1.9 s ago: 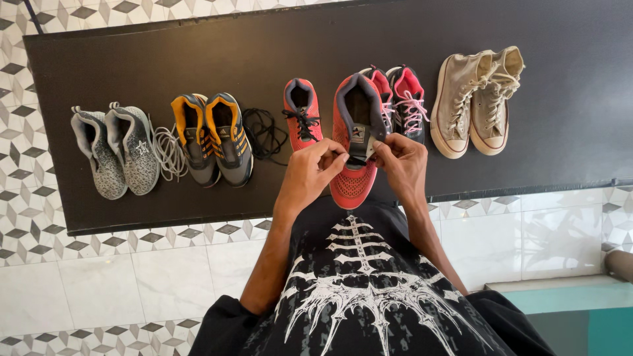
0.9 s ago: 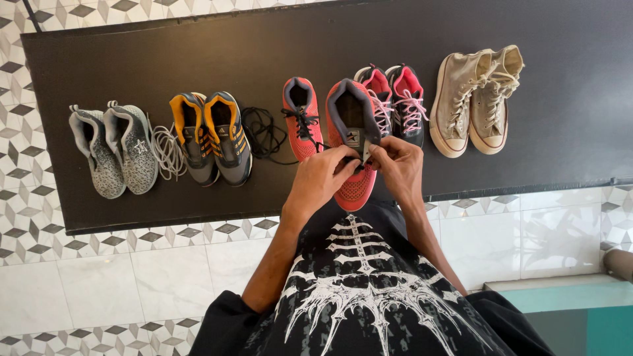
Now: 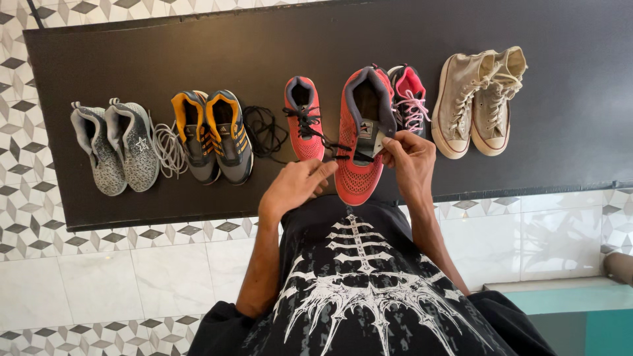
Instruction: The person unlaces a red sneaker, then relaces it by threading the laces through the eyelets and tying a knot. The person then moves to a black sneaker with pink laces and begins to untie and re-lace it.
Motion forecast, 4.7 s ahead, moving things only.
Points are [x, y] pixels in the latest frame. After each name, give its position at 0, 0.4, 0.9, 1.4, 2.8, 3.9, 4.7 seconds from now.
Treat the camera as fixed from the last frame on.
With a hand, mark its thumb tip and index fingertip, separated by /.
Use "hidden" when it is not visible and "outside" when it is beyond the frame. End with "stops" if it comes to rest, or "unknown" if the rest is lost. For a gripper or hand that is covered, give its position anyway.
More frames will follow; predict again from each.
red sneaker: [363, 135] [358, 132] [349, 127] [350, 119] stops
black shoelace: [338, 151] [337, 150] [340, 147] [361, 142] [343, 143] stops
left hand: [334, 165]/[327, 177] [353, 174]/[347, 147] [355, 170]/[342, 146] [353, 166]/[343, 135] stops
right hand: [388, 138]/[383, 145] [378, 136]/[377, 138] [354, 149]/[355, 145] [385, 137]/[379, 141] [357, 146]/[359, 136] [371, 143]/[373, 137] [357, 144]/[358, 133]

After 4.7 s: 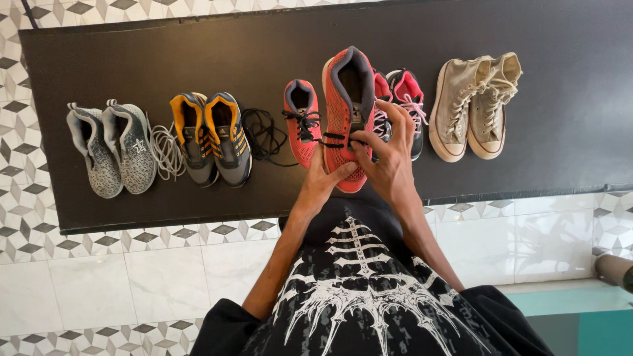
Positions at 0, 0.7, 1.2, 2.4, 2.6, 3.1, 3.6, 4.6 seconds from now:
red sneaker: [348, 119] [345, 116] [348, 117] [339, 114] [341, 114] [346, 113] [334, 111] [337, 110]
black shoelace: [342, 141] [359, 134] [343, 144] [349, 139] [352, 141] [371, 139] [366, 134] [380, 127]
right hand: [354, 146]/[355, 135] [385, 135]/[389, 119] [361, 142]/[363, 135] [368, 143]/[375, 130] [361, 142]/[364, 135] [390, 135]/[392, 136] [393, 131]/[389, 118] [393, 130]/[395, 122]

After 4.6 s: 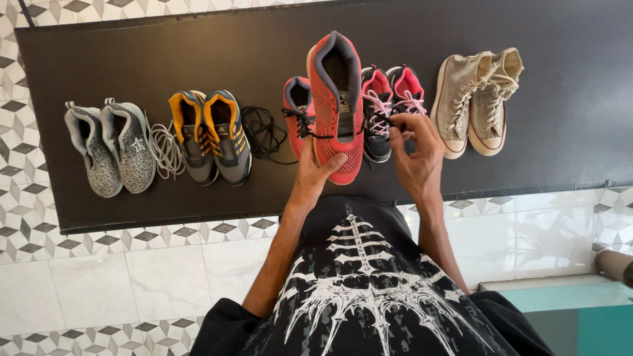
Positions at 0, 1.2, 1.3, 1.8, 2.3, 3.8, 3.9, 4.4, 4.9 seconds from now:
black shoelace: [380, 124] [370, 134] [365, 133] [376, 135] [385, 122] [408, 125] [407, 125] [416, 126] [359, 126]
left hand: [344, 156]/[332, 130] [346, 160]/[333, 127] [348, 160]/[336, 129] [344, 159]/[333, 127] [343, 157]/[330, 127] [335, 150]/[333, 132] [338, 150]/[335, 133] [334, 140]/[330, 127] [330, 139]/[322, 128]
right hand: [392, 127]/[394, 119] [368, 141]/[377, 123] [362, 144]/[367, 128] [387, 133]/[391, 131] [384, 131]/[390, 118] [427, 121]/[424, 120] [426, 123]/[423, 120] [445, 128]/[443, 121] [369, 113]/[369, 113]

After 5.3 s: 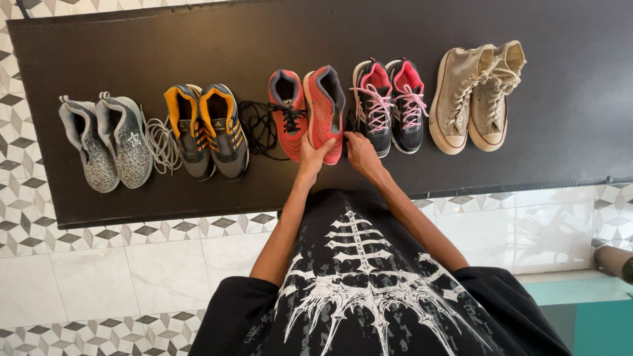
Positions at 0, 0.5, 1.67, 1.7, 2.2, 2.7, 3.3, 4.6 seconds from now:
red sneaker: [324, 113] [324, 115] [343, 122] stops
red sneaker: [288, 115] [288, 115] [288, 115] [288, 115] [305, 119] [318, 120] [318, 120] [305, 164]
black shoelace: [350, 127] [348, 133] [352, 124] [353, 124] [363, 127] [372, 131] stops
black shoelace: [288, 116] [288, 116] [288, 116] [288, 116] [288, 116] [288, 116] [311, 120] [318, 156]
black sneaker with pink laces: [373, 107] [374, 107] [419, 107] stops
left hand: [333, 138]/[316, 125] [328, 146]/[304, 128] [322, 146]/[315, 140] [320, 146]/[315, 142] [324, 141]/[289, 126] [327, 139]/[301, 125] [328, 126]/[306, 120] [335, 154]/[309, 121]
right hand: [348, 139]/[344, 132] [357, 133]/[359, 113] [350, 144]/[354, 127] [350, 143]/[354, 126] [364, 142]/[368, 130] [349, 153]/[349, 142] [349, 155]/[349, 142] [408, 128]/[401, 124]

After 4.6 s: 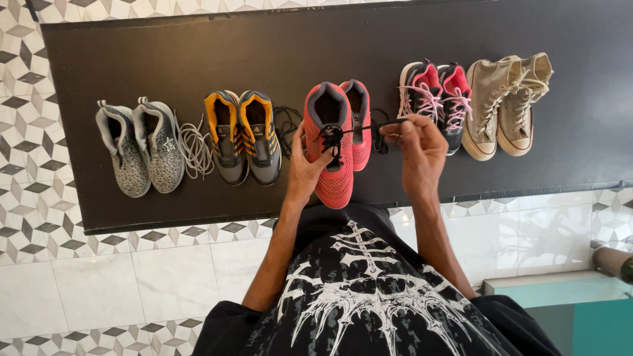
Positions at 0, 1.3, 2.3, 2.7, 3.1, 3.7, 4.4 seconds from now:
red sneaker: [329, 144] [347, 144] [341, 146] [345, 142] [344, 144] [352, 142] [344, 141]
left hand: [335, 150]/[309, 119] [353, 151]/[327, 121] [347, 149]/[321, 121] [341, 141]/[314, 118] [339, 138]/[337, 128] [317, 134]/[332, 132] [351, 157]/[332, 133]
right hand: [407, 124]/[400, 121] [375, 136]/[374, 132] [406, 123]/[412, 111] [355, 142]/[348, 135] [355, 148]/[351, 138] [364, 145]/[357, 142] [359, 139]/[364, 127]

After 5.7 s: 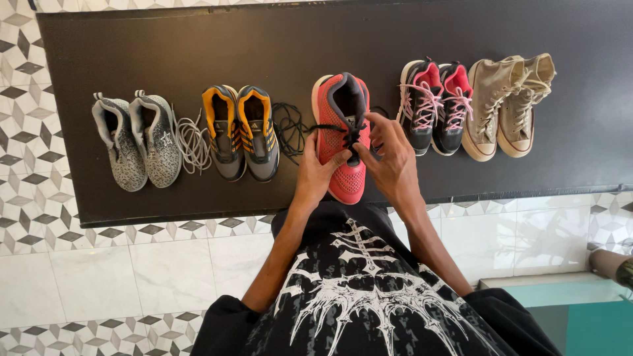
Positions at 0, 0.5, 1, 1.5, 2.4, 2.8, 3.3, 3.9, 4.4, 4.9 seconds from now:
black shoelace: [349, 137] [349, 135] [349, 137] [348, 140] [338, 143] [341, 145] [328, 148] [328, 150] [323, 139] [346, 139]
right hand: [357, 145]/[367, 116] [345, 153]/[344, 142] [363, 136]/[369, 127] [357, 138]/[358, 128] [357, 143]/[357, 126] [362, 140]/[360, 130] [340, 153]/[338, 142] [335, 154]/[334, 144] [324, 176]/[319, 166] [361, 141]/[363, 129]

